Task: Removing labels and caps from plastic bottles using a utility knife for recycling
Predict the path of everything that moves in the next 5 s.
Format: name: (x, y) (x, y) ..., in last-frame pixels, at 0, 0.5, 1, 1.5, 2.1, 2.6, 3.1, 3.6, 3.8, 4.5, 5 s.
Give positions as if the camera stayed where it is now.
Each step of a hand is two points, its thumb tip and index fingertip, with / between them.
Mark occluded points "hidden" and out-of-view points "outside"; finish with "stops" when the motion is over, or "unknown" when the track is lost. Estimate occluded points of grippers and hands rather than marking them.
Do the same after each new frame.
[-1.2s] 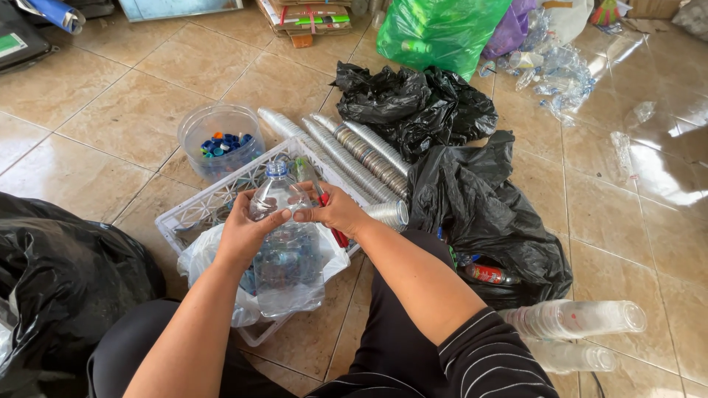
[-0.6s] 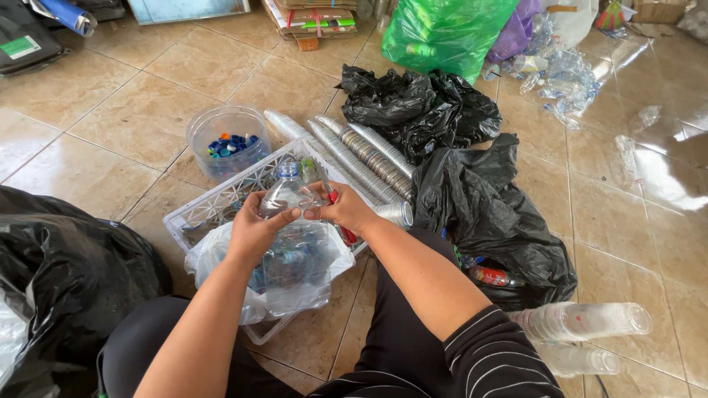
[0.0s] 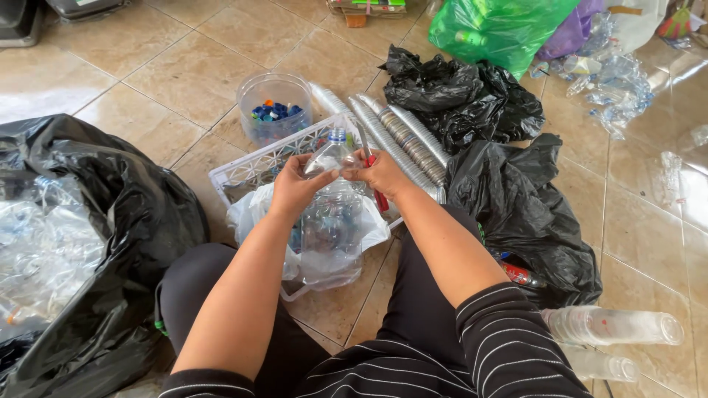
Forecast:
large clear plastic bottle with blue neck ring: (332, 212) (343, 204) (342, 206) (340, 221) (353, 240) (351, 223) (346, 221) (343, 222) (342, 224) (336, 226) (334, 226)
left hand: (337, 171)/(313, 162) (328, 179)/(320, 179) (326, 181)/(318, 178) (343, 188)/(324, 162) (345, 197)/(330, 187) (346, 193)/(330, 177) (344, 193)/(328, 179) (338, 190)/(323, 179) (334, 188)/(320, 181) (325, 185)/(312, 174) (322, 182)/(311, 173)
right hand: (342, 178)/(348, 161) (358, 173)/(365, 160) (353, 174)/(361, 159) (348, 190)/(353, 172) (353, 198)/(359, 190) (355, 194)/(364, 179) (347, 195)/(356, 177) (344, 192)/(353, 177) (339, 189)/(350, 177) (337, 184)/(347, 176) (340, 184)/(347, 167)

